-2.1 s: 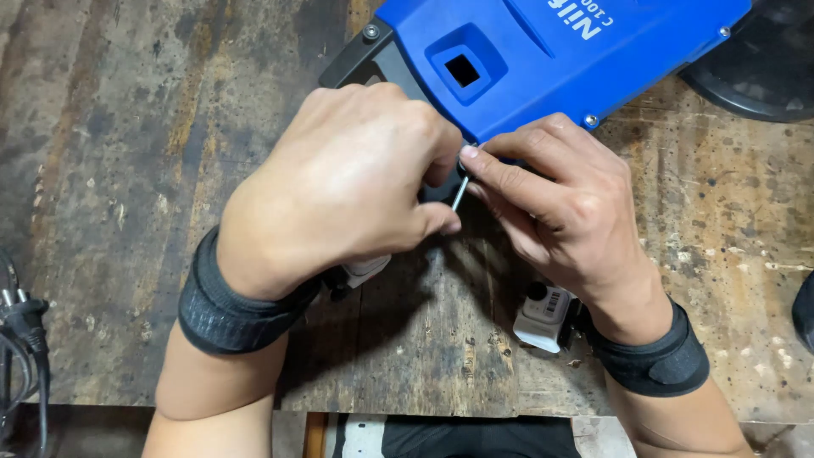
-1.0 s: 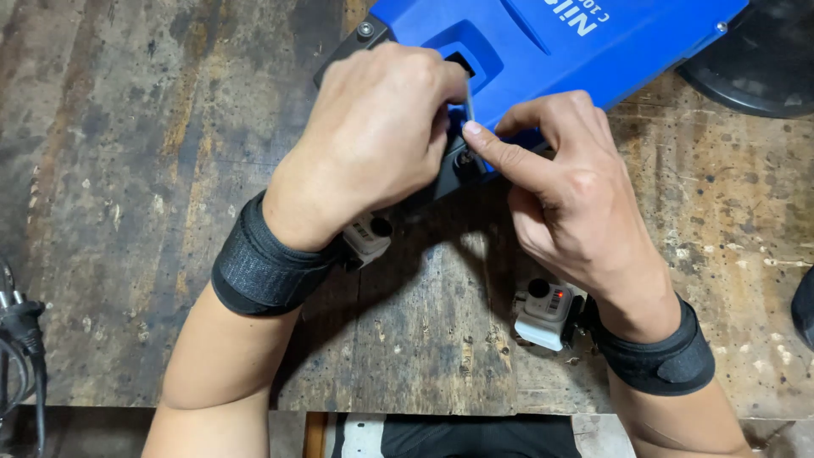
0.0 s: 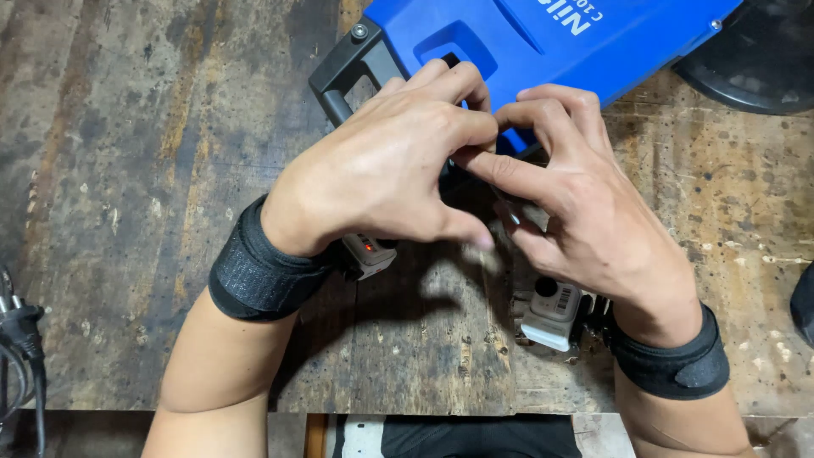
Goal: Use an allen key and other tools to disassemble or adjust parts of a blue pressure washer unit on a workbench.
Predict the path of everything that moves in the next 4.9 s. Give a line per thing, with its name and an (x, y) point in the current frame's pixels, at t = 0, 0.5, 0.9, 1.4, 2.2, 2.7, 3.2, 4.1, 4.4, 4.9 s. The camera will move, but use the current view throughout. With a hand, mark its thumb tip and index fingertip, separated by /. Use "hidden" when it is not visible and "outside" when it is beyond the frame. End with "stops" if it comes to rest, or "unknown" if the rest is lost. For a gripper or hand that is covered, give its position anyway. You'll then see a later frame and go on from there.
silver allen key: (511, 214) (490, 200) (432, 168) (451, 111) (448, 163) (446, 195) (436, 127) hidden hidden (447, 195)
left hand: (483, 244)/(475, 157) (507, 230)/(505, 119) (409, 188)/(424, 87) (437, 111)/(441, 98) (512, 240)/(470, 184) (436, 230)/(464, 115) (413, 123)/(398, 106) (478, 201)/(504, 139) (517, 228)/(495, 172) (436, 226)/(479, 117)
right hand: (513, 229)/(476, 163) (525, 217)/(486, 166) (521, 198)/(450, 145) (521, 207)/(457, 135) (496, 239)/(493, 180) (476, 244)/(466, 163) (470, 238)/(458, 145) (490, 231)/(483, 158) (488, 242)/(500, 183) (464, 263)/(470, 166)

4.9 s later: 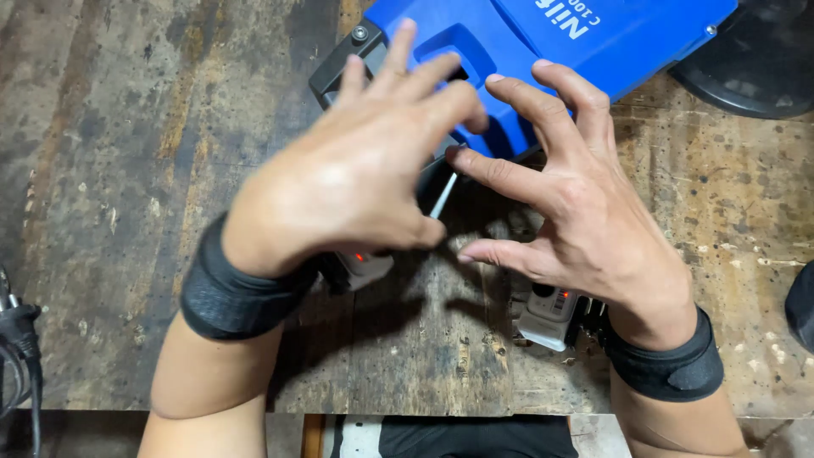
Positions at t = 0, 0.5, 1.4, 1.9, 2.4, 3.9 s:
silver allen key: (444, 195) (437, 120) (433, 165) (431, 189) (434, 119) hidden
left hand: (433, 225)/(475, 118) (416, 115)/(401, 103) (501, 226)/(489, 184) (404, 215)/(441, 127) (410, 105)/(405, 89) (534, 247)/(487, 193)
right hand: (461, 263)/(466, 166) (461, 246)/(456, 147) (489, 253)/(490, 194) (456, 255)/(456, 166) (458, 248)/(454, 154) (477, 250)/(480, 192)

